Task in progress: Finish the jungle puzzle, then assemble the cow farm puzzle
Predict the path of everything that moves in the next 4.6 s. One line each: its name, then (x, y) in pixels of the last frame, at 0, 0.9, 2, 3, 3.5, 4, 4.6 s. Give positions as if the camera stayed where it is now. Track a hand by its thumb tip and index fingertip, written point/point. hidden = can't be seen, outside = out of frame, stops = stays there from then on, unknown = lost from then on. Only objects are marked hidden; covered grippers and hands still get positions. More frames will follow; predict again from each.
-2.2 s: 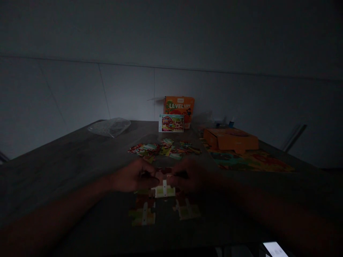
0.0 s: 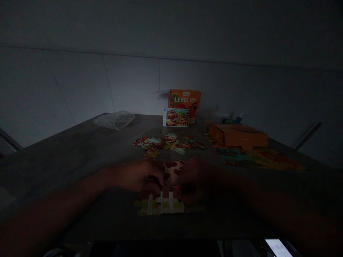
left hand: (162, 193)/(162, 196) (162, 207)/(169, 193) (161, 208)/(168, 199) (163, 206)/(170, 206) (162, 205)/(168, 207) (163, 206)/(168, 207) (166, 207)/(171, 209)
right hand: (179, 196)/(185, 194) (179, 200)/(182, 193) (181, 198)/(182, 193) (181, 198)/(181, 193) (182, 196)/(183, 192) (181, 197)/(182, 193) (182, 196)/(178, 194)

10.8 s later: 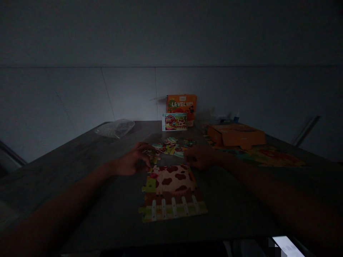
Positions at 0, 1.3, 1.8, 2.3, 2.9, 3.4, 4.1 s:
yellow-green puzzle piece: (170, 150) (170, 150) (170, 150) (170, 150) (169, 152) (169, 153) (167, 158)
left hand: (147, 167)/(151, 170) (149, 155)/(153, 153) (149, 154)/(153, 153) (149, 154)/(153, 153) (149, 154)/(153, 154) (152, 156)/(155, 155) (153, 157)/(157, 157)
right hand: (190, 164)/(188, 165) (184, 148)/(185, 141) (183, 156)/(181, 147) (176, 157)/(171, 152) (178, 156)/(177, 156) (176, 157)/(175, 158) (173, 163)/(171, 162)

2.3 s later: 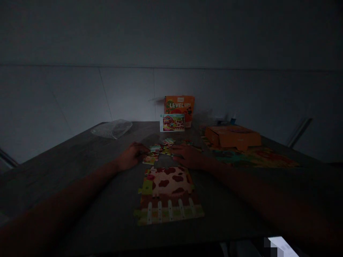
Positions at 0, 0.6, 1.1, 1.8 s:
yellow-green puzzle piece: (167, 151) (167, 153) (166, 154) (164, 159)
right hand: (174, 158)/(168, 153) (175, 157)/(174, 157) (173, 158)/(172, 159) (171, 165)/(169, 163)

